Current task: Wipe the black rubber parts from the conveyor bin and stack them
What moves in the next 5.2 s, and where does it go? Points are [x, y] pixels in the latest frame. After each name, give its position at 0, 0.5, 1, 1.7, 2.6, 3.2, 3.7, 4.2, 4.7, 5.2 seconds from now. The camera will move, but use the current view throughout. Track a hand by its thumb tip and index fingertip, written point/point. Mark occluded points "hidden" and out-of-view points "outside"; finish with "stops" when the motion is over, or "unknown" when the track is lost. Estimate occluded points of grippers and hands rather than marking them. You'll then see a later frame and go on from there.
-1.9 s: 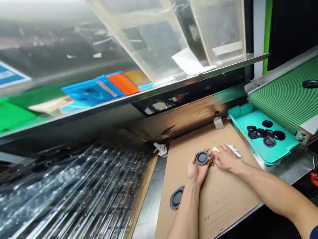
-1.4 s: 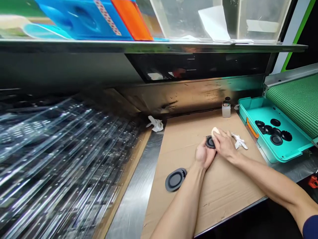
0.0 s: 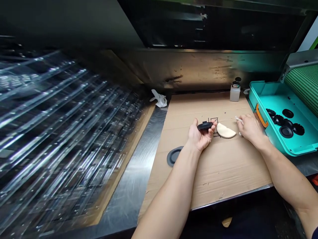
black rubber disc: [205, 126] [222, 133] [210, 128] [217, 130] [226, 136] [230, 135] [209, 127] [208, 123] [216, 125] [215, 124]
cream half-round sponge: [226, 131] [226, 131] [226, 131] [226, 131] [226, 131] [226, 131] [226, 131] [228, 118] [218, 127] [224, 119]
small white cloth: [238, 121] [241, 79] [239, 80] [223, 124] hidden hidden [247, 119] [256, 129] stops
left hand: [196, 119]/[213, 119] [220, 118]/[228, 128] [213, 120]/[220, 121] [214, 117]/[225, 129] [222, 122]/[228, 139] [224, 123]/[229, 139] [206, 122]/[216, 120] [202, 117]/[214, 114] [211, 119]/[220, 118] [211, 118]/[216, 119]
right hand: [239, 120]/[239, 121] [241, 80]/[241, 81] [240, 82]/[239, 83] [225, 124]/[222, 126] [228, 129]/[228, 132] [229, 130]/[229, 134] [246, 116]/[245, 117] [229, 126]/[227, 118] [218, 129]/[217, 123] [221, 128]/[221, 122]

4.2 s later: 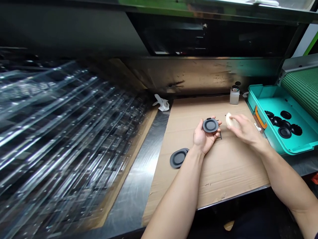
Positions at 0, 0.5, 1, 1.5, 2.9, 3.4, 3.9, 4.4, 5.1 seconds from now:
black rubber disc: [211, 125] [217, 127] [216, 126] [224, 125] [179, 161] [176, 163] [174, 164] [171, 166] [171, 166]
black rubber disc: hidden hidden hidden hidden outside outside outside [214, 122] [213, 125]
cream half-round sponge: [229, 120] [219, 129] [225, 122] hidden [224, 127] [224, 126] [223, 126] [223, 125] [217, 126]
left hand: [204, 119]/[215, 117] [213, 122]/[221, 120] [213, 121]/[217, 121] [230, 130]/[211, 110] [189, 160]/[187, 155] [314, 104]/[305, 98] outside/[317, 79] [212, 119]/[211, 118] [209, 119]/[223, 118]
right hand: [230, 128]/[228, 121] [220, 131]/[218, 126] [223, 130]/[222, 125] [227, 132]/[226, 128] [223, 133]/[224, 129] [220, 131]/[221, 129] unknown

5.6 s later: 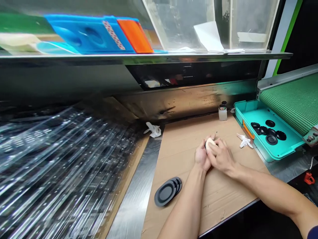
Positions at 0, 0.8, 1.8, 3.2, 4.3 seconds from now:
black rubber disc: [207, 144] [206, 144] [208, 147] [206, 142] [216, 151]
cream half-round sponge: [210, 144] [211, 141] [212, 146] [223, 146] hidden
small white cloth: [244, 141] [244, 141] [244, 141] [229, 134] [222, 157]
left hand: [205, 138]/[212, 133] [205, 138]/[211, 133] [206, 137]/[213, 134] [200, 137]/[208, 134] [213, 137]/[219, 149]
right hand: [211, 146]/[209, 141] [211, 147]/[209, 142] [213, 144]/[214, 139] [231, 136]/[229, 134] [217, 145]/[218, 148]

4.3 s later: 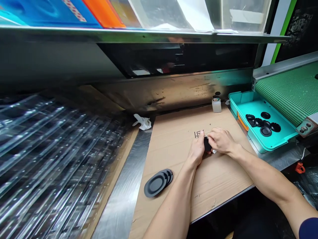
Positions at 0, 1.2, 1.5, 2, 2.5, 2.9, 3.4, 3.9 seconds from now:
black rubber disc: [207, 144] [204, 141] [204, 142] [191, 137] [198, 134] [198, 137] [193, 134] [190, 132]
cream half-round sponge: hidden hidden hidden [213, 137] [199, 136] [201, 137] [208, 134] [207, 134]
small white cloth: [214, 150] [208, 149] [207, 151] [220, 142] [232, 136] stops
left hand: [204, 129]/[210, 142] [201, 129]/[205, 136] [202, 129]/[207, 135] [181, 128]/[198, 129] [194, 131]/[202, 127] [194, 132]/[200, 130] [185, 132]/[193, 124] [180, 129]/[196, 123]
right hand: [209, 137]/[210, 141] [204, 137]/[202, 139] [203, 137]/[202, 140] [216, 132]/[217, 130] [200, 142]/[197, 136] [204, 141]/[201, 136] [207, 141]/[208, 138] [206, 141]/[207, 138]

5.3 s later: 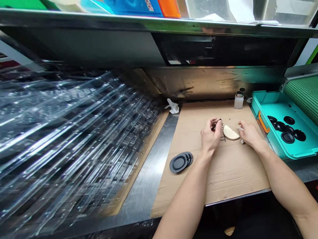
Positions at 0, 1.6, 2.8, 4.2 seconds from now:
black rubber disc: [216, 125] [201, 119] stops
black rubber disc: hidden outside [223, 127] [220, 129]
cream half-round sponge: [230, 133] [230, 133] [230, 121] [225, 123]
small white cloth: [241, 135] hidden [249, 134] [249, 134]
left hand: [221, 125]/[217, 120] outside/[308, 82] [217, 124]/[224, 123] [217, 124]/[224, 124]
right hand: [241, 129]/[239, 126] [238, 131]/[236, 130] [224, 133]/[223, 127] [222, 129]/[222, 124]

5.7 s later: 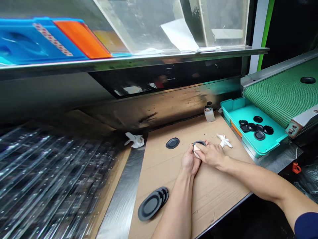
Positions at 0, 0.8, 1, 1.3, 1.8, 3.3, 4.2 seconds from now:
black rubber disc: [199, 145] [192, 146] [200, 147] [198, 146] [195, 147] [204, 152] [191, 149]
cream half-round sponge: [197, 151] [213, 165] stops
small white cloth: [224, 141] [201, 141] [200, 145] [198, 151] [206, 144] [211, 156] [214, 141]
left hand: [193, 143]/[201, 139] [183, 141]/[194, 139] [195, 139]/[202, 141] [190, 141]/[200, 139] [189, 140]/[201, 140] [200, 138]/[207, 151] [186, 144]/[200, 144]
right hand: [198, 145]/[199, 141] [203, 141]/[201, 140] [202, 145]/[201, 147] [200, 151]/[200, 153] [204, 137]/[203, 138] [206, 146]/[208, 149] [213, 136]/[213, 138]

